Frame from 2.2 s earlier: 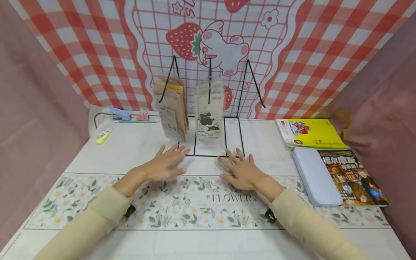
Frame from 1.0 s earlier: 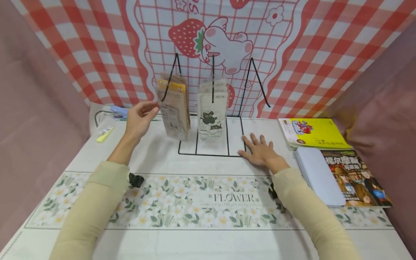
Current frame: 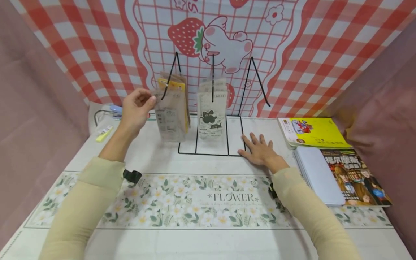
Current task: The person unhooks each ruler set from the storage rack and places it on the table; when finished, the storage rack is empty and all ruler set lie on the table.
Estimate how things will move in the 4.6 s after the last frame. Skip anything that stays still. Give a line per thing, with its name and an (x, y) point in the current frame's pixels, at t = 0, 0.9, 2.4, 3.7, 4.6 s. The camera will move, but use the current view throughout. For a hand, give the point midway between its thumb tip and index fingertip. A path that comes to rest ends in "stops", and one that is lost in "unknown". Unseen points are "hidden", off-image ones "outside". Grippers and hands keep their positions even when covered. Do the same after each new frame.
pink ruler set packet: (169, 117) (148, 133) (81, 179) (85, 176) (85, 176)
left hand: (156, 96) (131, 110) (83, 154) unknown

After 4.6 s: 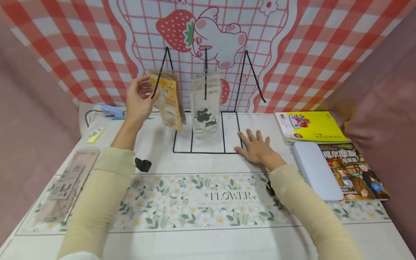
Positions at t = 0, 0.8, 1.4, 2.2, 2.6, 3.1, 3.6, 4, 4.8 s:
yellow ruler set packet: (167, 102) (167, 103) (167, 107) (163, 120) (157, 128) (124, 157) (109, 181) (106, 183) (107, 188)
left hand: (155, 84) (152, 87) (150, 91) (149, 103) (142, 110) (116, 127) (109, 152) (104, 157) (102, 155)

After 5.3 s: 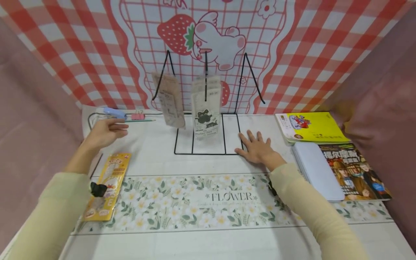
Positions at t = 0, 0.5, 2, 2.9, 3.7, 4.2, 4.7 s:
pink ruler set packet: (170, 100) (170, 100) (163, 122) (146, 176) (140, 183) (146, 185) (146, 185)
left hand: (128, 125) (147, 82) (148, 110) (139, 145) (134, 154) (132, 154) (151, 141)

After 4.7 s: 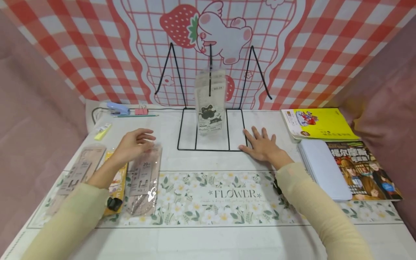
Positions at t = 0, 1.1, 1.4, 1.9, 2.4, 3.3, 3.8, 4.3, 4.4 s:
black cat ruler set packet: (211, 110) (211, 110) (211, 115) (211, 123) (203, 139) (178, 185) (177, 190) stops
left hand: (154, 137) (197, 93) (197, 95) (196, 104) (186, 120) (169, 155) (168, 159) (167, 157) (168, 154)

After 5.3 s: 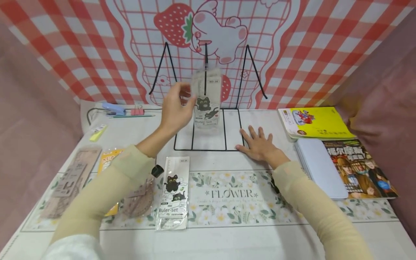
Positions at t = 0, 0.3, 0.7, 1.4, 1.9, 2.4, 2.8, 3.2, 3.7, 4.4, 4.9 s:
black cat ruler set packet: (207, 103) (207, 103) (206, 105) (208, 119) (208, 126) (210, 155) (209, 185) (207, 191) stops
left hand: (193, 92) (192, 84) (192, 85) (192, 97) (192, 102) (193, 124) (198, 149) (196, 155) (193, 155) (183, 108) (190, 85)

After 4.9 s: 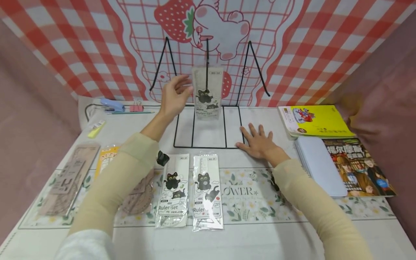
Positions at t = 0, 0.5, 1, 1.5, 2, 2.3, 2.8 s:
black cat ruler set packet: (207, 94) (208, 94) (206, 99) (208, 113) (210, 124) (222, 138) (233, 178)
left hand: (190, 81) (194, 83) (192, 88) (193, 102) (193, 113) (205, 123) (221, 143)

